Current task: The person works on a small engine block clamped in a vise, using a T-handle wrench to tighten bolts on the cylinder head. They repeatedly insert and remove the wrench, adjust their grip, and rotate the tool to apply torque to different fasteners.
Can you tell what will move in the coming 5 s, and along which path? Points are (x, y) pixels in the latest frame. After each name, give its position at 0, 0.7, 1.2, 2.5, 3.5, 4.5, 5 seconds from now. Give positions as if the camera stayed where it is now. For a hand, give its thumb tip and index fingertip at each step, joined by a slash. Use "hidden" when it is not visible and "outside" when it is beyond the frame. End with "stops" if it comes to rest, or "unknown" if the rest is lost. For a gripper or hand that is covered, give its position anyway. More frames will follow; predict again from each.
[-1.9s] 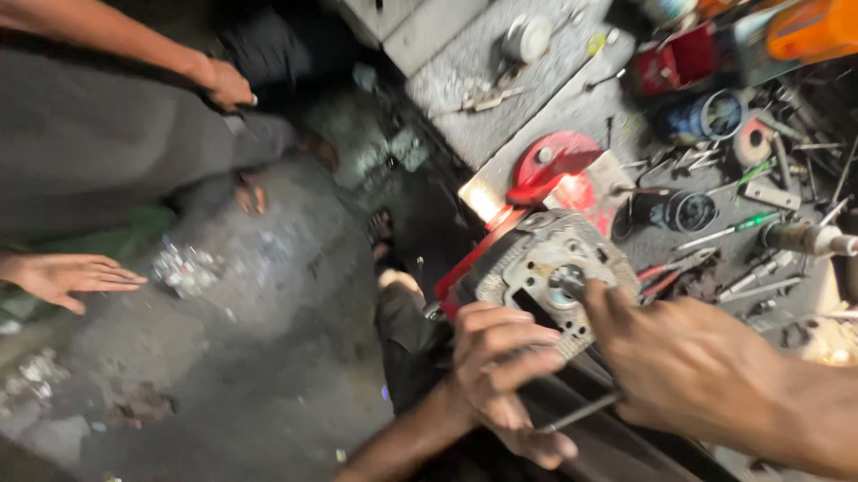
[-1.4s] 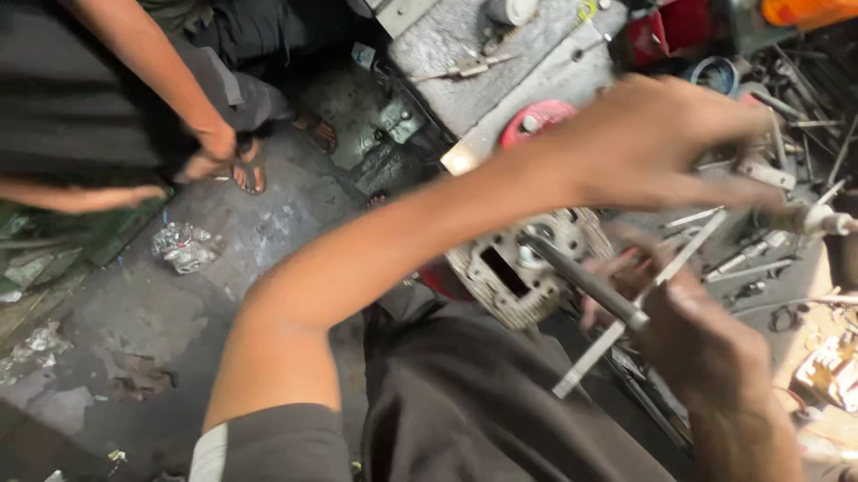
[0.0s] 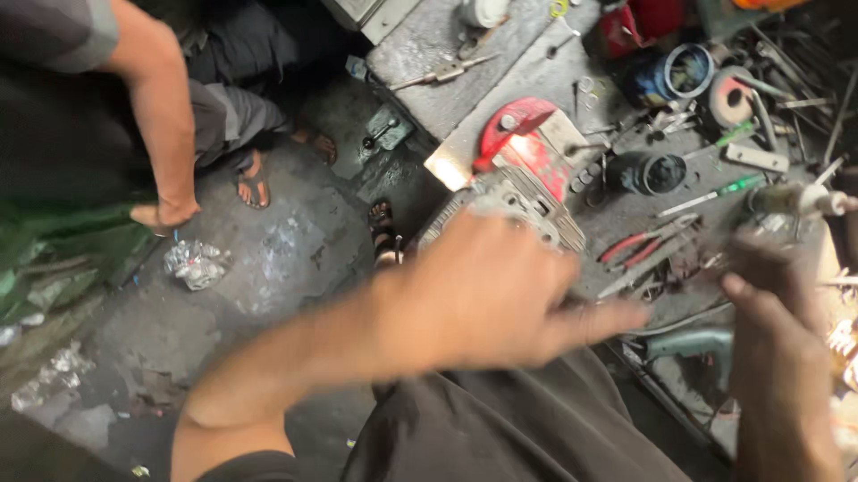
steel T-handle wrench: (603, 297) (536, 337) (585, 296) (591, 300) (617, 321) (536, 334) (588, 302)
left hand: (636, 294)/(551, 277) (518, 382)/(491, 289) (658, 209)/(605, 202) (629, 257)/(556, 250) (731, 231)/(700, 217) (580, 280)/(591, 195) (622, 290)/(562, 268)
right hand: (708, 291)/(715, 238) (577, 349)/(559, 271) (669, 276)/(668, 220) (697, 276)/(696, 202) (596, 322)/(572, 289) (586, 358)/(570, 283) (702, 307)/(713, 229)

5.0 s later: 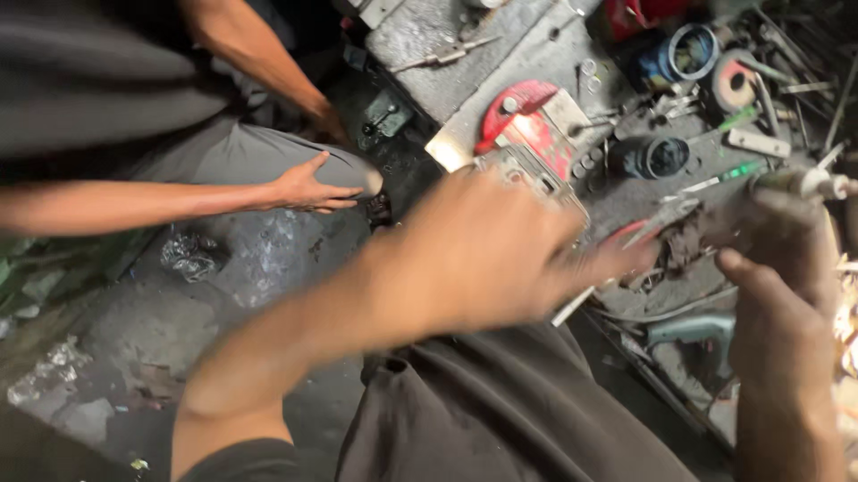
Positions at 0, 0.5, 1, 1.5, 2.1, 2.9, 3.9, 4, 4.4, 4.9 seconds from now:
steel T-handle wrench: (597, 278) (515, 300) (600, 275) (579, 275) (509, 216) (571, 273) (619, 286) (603, 289) (511, 245) (582, 272)
left hand: (631, 264)/(569, 245) (505, 390)/(491, 311) (738, 199)/(684, 173) (524, 335)/(499, 337) (656, 191)/(639, 165) (485, 344)/(462, 328) (597, 252)/(529, 240) (563, 307)/(513, 291) (441, 275)/(448, 247) (700, 200)/(661, 178)
right hand: (711, 283)/(722, 204) (594, 312)/(566, 264) (609, 292)/(589, 256) (615, 287)/(580, 214) (565, 310)/(558, 248) (598, 280)/(565, 224) (715, 266)/(724, 166) (668, 289)/(659, 200) (556, 279)/(540, 230) (627, 267)/(584, 239)

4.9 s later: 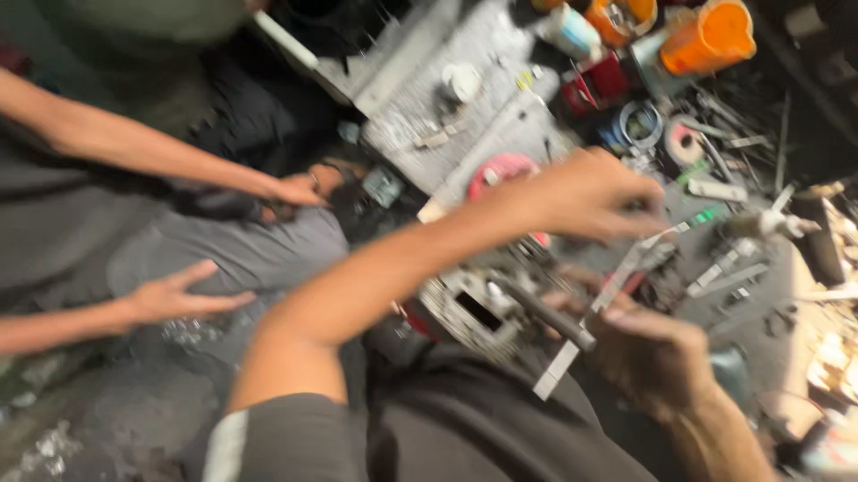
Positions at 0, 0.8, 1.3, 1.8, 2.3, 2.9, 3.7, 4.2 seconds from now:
steel T-handle wrench: (566, 325) (564, 322) (564, 322) (564, 322) (530, 324) (572, 324) (529, 330) (583, 325)
small dark bolt: hidden hidden (545, 149) (531, 136) stops
left hand: (661, 253)/(628, 234) (454, 379)/(456, 358) (446, 361)/(451, 344) (479, 373)/(478, 347) (470, 405)/(453, 386) (670, 249)/(634, 251) (492, 406)/(470, 355) (608, 282)/(604, 242)
right hand: (609, 315)/(570, 290) (560, 292)/(569, 279) (547, 142)/(552, 136) (603, 132)/(596, 113) (556, 335)/(525, 271) (563, 343)/(560, 305) (574, 331)/(541, 280) (578, 350)/(573, 299)

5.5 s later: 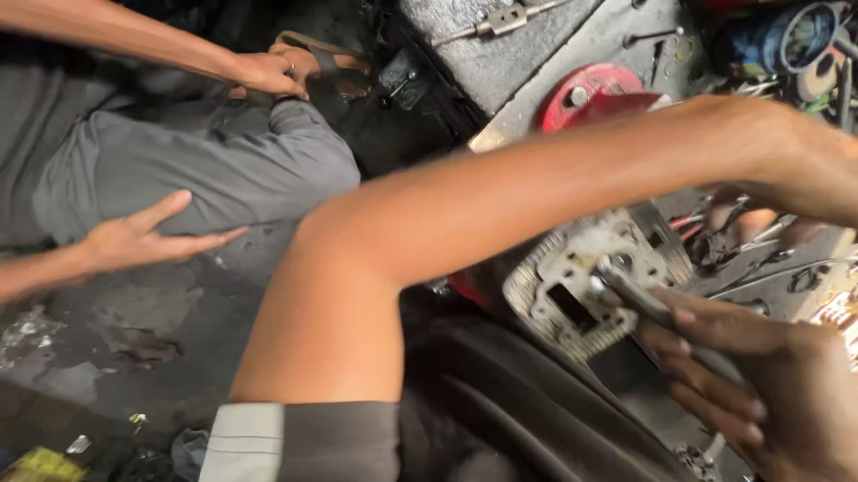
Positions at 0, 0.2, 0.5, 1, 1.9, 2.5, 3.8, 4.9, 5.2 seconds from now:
steel T-handle wrench: (697, 348) (698, 342) (690, 330) (642, 388) (648, 342) (723, 351) (704, 351) (712, 358) (747, 375)
left hand: (857, 249)/(815, 230) outside/(820, 190) (684, 391)/(619, 375) (616, 443)/(636, 341) (621, 436)/(571, 396) (836, 273)/(773, 229) outside/(773, 207) outside/(774, 222) (804, 376)/(641, 321)
right hand: (686, 362)/(657, 292) (751, 359)/(719, 271) (779, 361)/(794, 295) (664, 385)/(640, 300) (657, 366)/(649, 258) (701, 344)/(659, 285) (741, 338)/(673, 281) (671, 324)/(633, 275) (840, 338)/outside

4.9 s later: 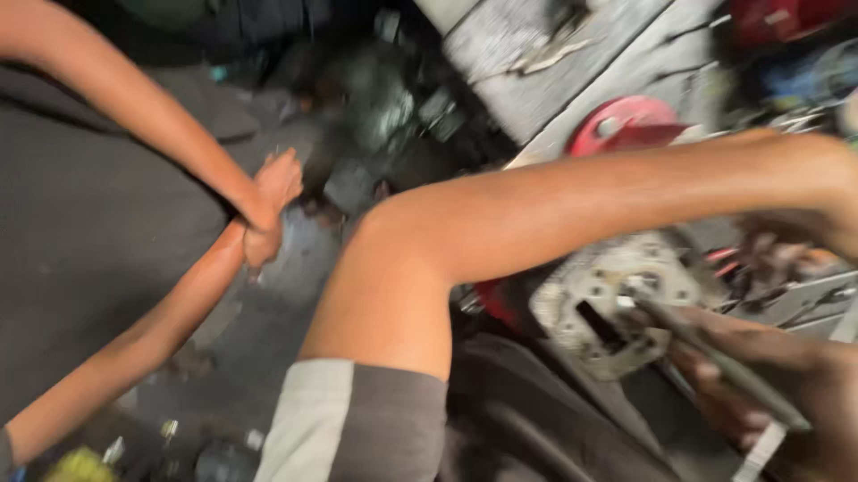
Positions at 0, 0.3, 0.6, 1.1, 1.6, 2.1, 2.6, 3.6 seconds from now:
steel T-handle wrench: (751, 386) (765, 382) (673, 345) (708, 341) (760, 370) (674, 387) (737, 354) (706, 341)
left hand: outside/(817, 251) (837, 393)/(669, 337) (610, 422)/(581, 400) (782, 310)/(782, 268) (778, 383)/(659, 335) (585, 478)/(607, 406) outside/(836, 223) (741, 316)/(755, 249)
right hand: (705, 348)/(666, 299) outside (708, 377)/(679, 293) (673, 353)/(686, 288) outside (691, 366)/(682, 282) (733, 326)/(697, 284) (693, 350)/(678, 286)

